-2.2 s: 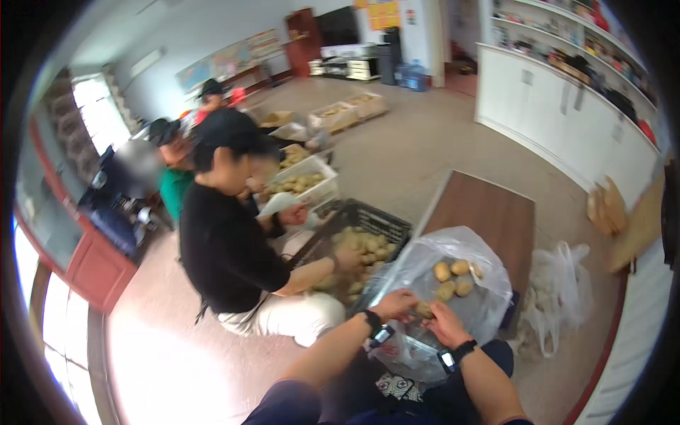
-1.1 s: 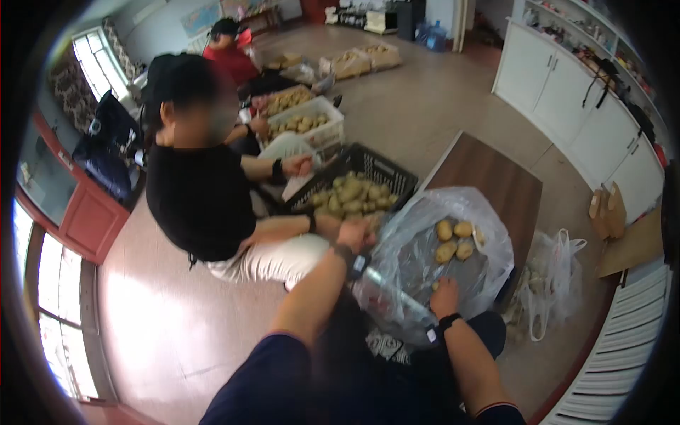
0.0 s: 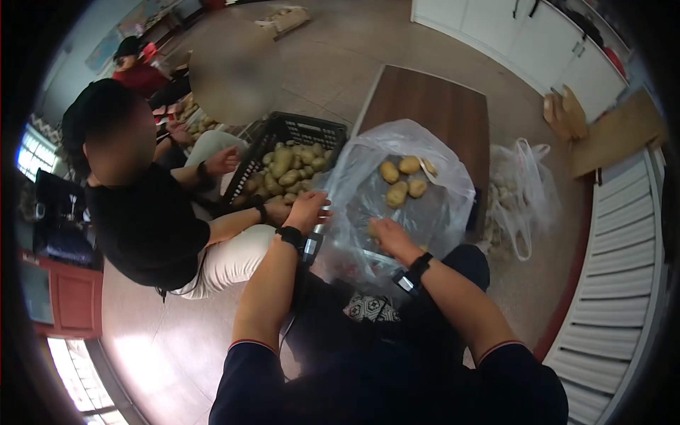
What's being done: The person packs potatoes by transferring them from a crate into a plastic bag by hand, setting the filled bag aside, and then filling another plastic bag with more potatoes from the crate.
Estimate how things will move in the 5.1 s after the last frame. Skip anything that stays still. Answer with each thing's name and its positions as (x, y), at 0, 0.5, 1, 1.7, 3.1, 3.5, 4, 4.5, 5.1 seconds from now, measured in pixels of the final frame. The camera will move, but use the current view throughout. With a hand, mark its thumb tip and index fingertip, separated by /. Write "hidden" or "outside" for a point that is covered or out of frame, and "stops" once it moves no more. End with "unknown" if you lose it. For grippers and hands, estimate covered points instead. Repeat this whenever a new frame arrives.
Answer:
round potato: (374, 228) (359, 217) (321, 194) hidden hidden hidden hidden hidden hidden
oval potato: (396, 194) (396, 194) (394, 196) (390, 211) (355, 206) (309, 191) (295, 207) hidden hidden
long potato: (429, 167) (429, 167) (429, 167) (429, 167) (429, 167) (429, 167) (427, 167) (418, 177) (405, 189)
left hand: (324, 190)/(325, 193) (359, 200)/(363, 207) (317, 183)/(321, 183) (291, 195)/(289, 188) (348, 191)/(353, 195) (301, 184)/(301, 185) (293, 198)/(292, 197) (289, 198)/(289, 196) (298, 190)/(296, 190)
right hand: (374, 217)/(375, 229) (365, 201)/(362, 211) (392, 201)/(392, 183) (388, 226)/(388, 211) (375, 195)/(373, 203) (422, 181)/(433, 184) (422, 167)/(427, 164) (400, 174)/(408, 161) (393, 213)/(398, 195)

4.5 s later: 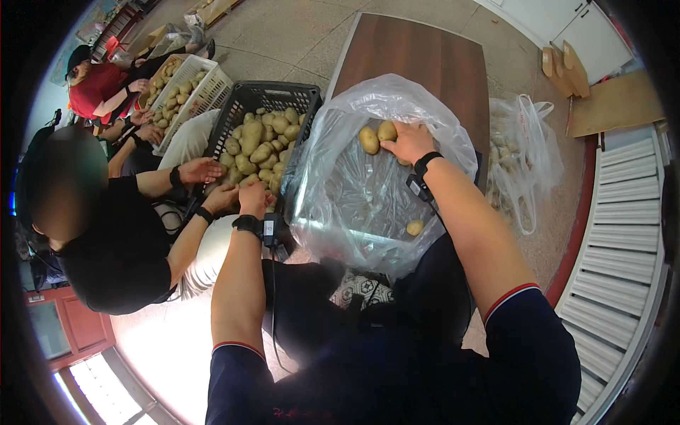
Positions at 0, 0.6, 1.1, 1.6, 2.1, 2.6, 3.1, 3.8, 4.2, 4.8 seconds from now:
yellow potato: (405, 158) hidden hidden hidden (400, 207) (400, 207) (396, 204) (394, 211) stops
long potato: (408, 143) (394, 160) (385, 175) (373, 175) (338, 203) (288, 181) hidden hidden hidden hidden
small round potato: (414, 227) (414, 227) (414, 227) (414, 227) (414, 227) (414, 227) (410, 209) (402, 181) (382, 182) (334, 198)
left hand: (261, 179)/(261, 176) (268, 171)/(267, 171) (272, 178)/(274, 176) (304, 178)/(304, 179) (336, 189)/(336, 191) (285, 171)/(287, 171) (259, 182)/(261, 181) (253, 180)/(255, 175) (295, 177)/(299, 174) (330, 186)/(335, 191)
right hand: (386, 140)/(396, 123) (381, 186)/(386, 165) (390, 186)/(385, 174) (376, 177)/(376, 162) (349, 186)/(344, 192) (402, 215)/(410, 194) (405, 210)/(407, 179) (396, 176)/(401, 169) (384, 182)/(376, 174) (335, 196)/(333, 200)

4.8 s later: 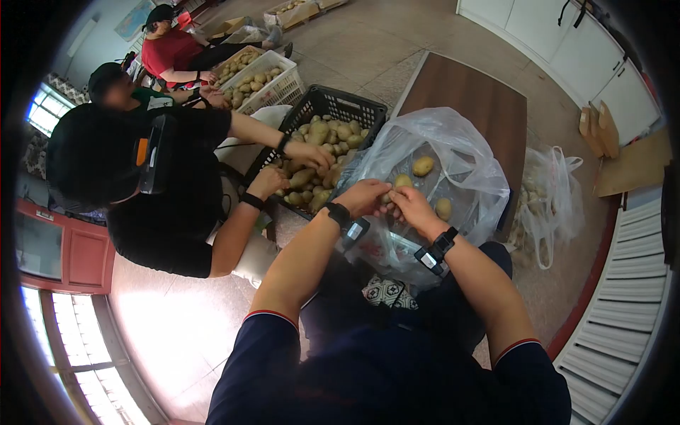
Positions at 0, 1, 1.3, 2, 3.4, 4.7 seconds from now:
yellow potato: (443, 208) (443, 208) (443, 208) (443, 208) (434, 207) (390, 191)
oval yellow potato: (403, 183) (407, 196) (412, 205) (412, 211) (335, 176) hidden
small round potato: (387, 198) (329, 182) hidden hidden hidden hidden
left hand: (389, 182)/(391, 190) (328, 167)/(330, 167) (321, 169)/(323, 170) (334, 167)/(337, 168) (328, 165)/(334, 169) (385, 174)/(390, 182)
right hand: (391, 192)/(388, 196) (408, 207)/(402, 196) (412, 217)/(408, 203) (410, 215)/(410, 197) (429, 216)/(432, 199) (386, 179)/(387, 191)

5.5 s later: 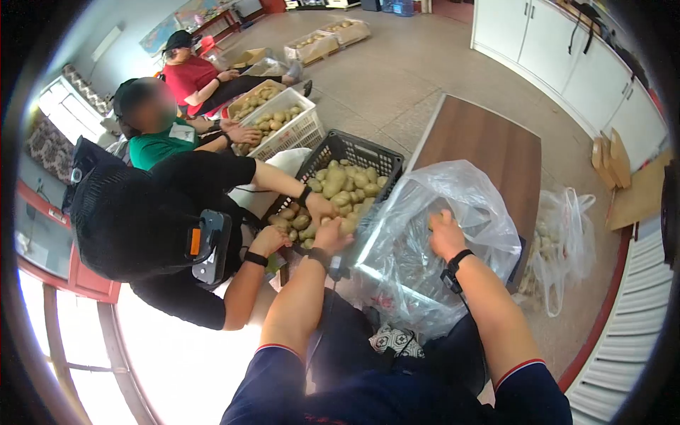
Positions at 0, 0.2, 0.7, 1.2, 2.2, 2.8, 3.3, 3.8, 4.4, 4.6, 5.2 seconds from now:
large clear plastic bag: (433, 244) (433, 244) (433, 244) (433, 244) (433, 244) (436, 250) (445, 248) (435, 213) (362, 170) (324, 164) (317, 187)
golden potato: (436, 220) (438, 228) (434, 254) (423, 265) (352, 223) hidden hidden hidden hidden hidden hidden
left hand: (346, 225)/(342, 221) (348, 227)/(343, 226) (350, 225)/(349, 221) (378, 227)/(378, 227) (349, 218)/(352, 218) (387, 252)/(374, 248) (387, 241)/(388, 240) (420, 183)/(427, 182) (340, 159)/(346, 154) (304, 153)/(307, 148) (288, 179)/(289, 177)
right hand: (436, 229)/(435, 217) (440, 235)/(440, 227) (430, 260)/(438, 246) (417, 264)/(424, 262) (433, 261)/(435, 253) (509, 242)/(529, 225) (544, 218)/(537, 215) (469, 225)/(459, 209) (423, 263)/(417, 242) (443, 283)/(442, 262) (467, 285)/(471, 269)

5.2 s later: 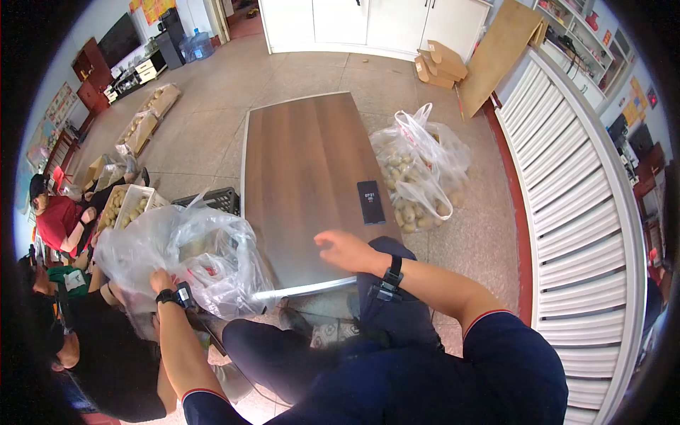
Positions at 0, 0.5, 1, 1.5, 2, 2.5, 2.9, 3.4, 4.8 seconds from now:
left hand: (161, 265)/(161, 262) (174, 261)/(174, 258) (264, 328)/(257, 315) (257, 309)/(252, 307) (212, 324)/(208, 325) outside (221, 368)/(222, 376) (218, 284)/(221, 296) (411, 319)/(407, 323)
right hand: (323, 251)/(317, 237) (353, 245)/(347, 230) (370, 249)/(359, 231) (368, 243)/(360, 227) (385, 245)/(384, 224) (469, 214)/(467, 201) (439, 193)/(437, 186) (477, 184)/(477, 180) (529, 142)/(523, 147)

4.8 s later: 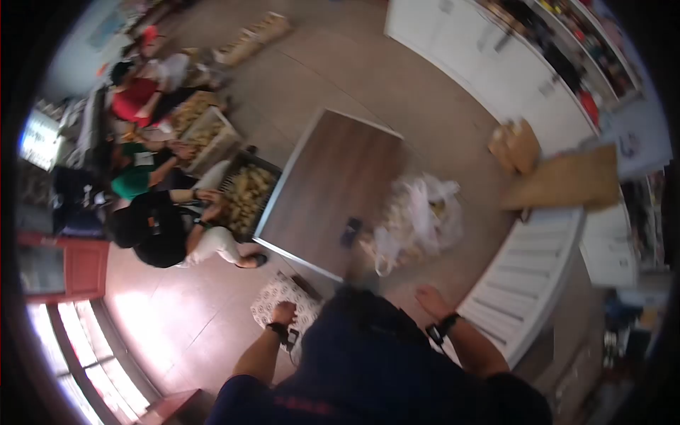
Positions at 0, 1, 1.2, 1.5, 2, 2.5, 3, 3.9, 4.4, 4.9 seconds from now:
plastic carrier bag of potatoes: (402, 228) (402, 228) (402, 228) (402, 228) (397, 220) (393, 218) (414, 230) (458, 254) (435, 241) (334, 191)
left hand: (296, 306)/(295, 306) (358, 276)/(353, 279) (372, 279)/(367, 282) (384, 272)/(380, 272) (388, 273)/(384, 264) (400, 272)/(395, 275) (411, 264)/(409, 271) (459, 237)/(460, 241) (384, 240)/(394, 233) (263, 242)/(275, 237)
right hand: (417, 293)/(417, 290) (453, 265)/(454, 264) (464, 248)/(463, 244) (450, 238)/(451, 239) (423, 206)/(428, 199) (420, 201)/(420, 206) (452, 284)/(452, 291) (515, 245)/(517, 252) (533, 163)/(534, 182) (426, 86)/(432, 101)

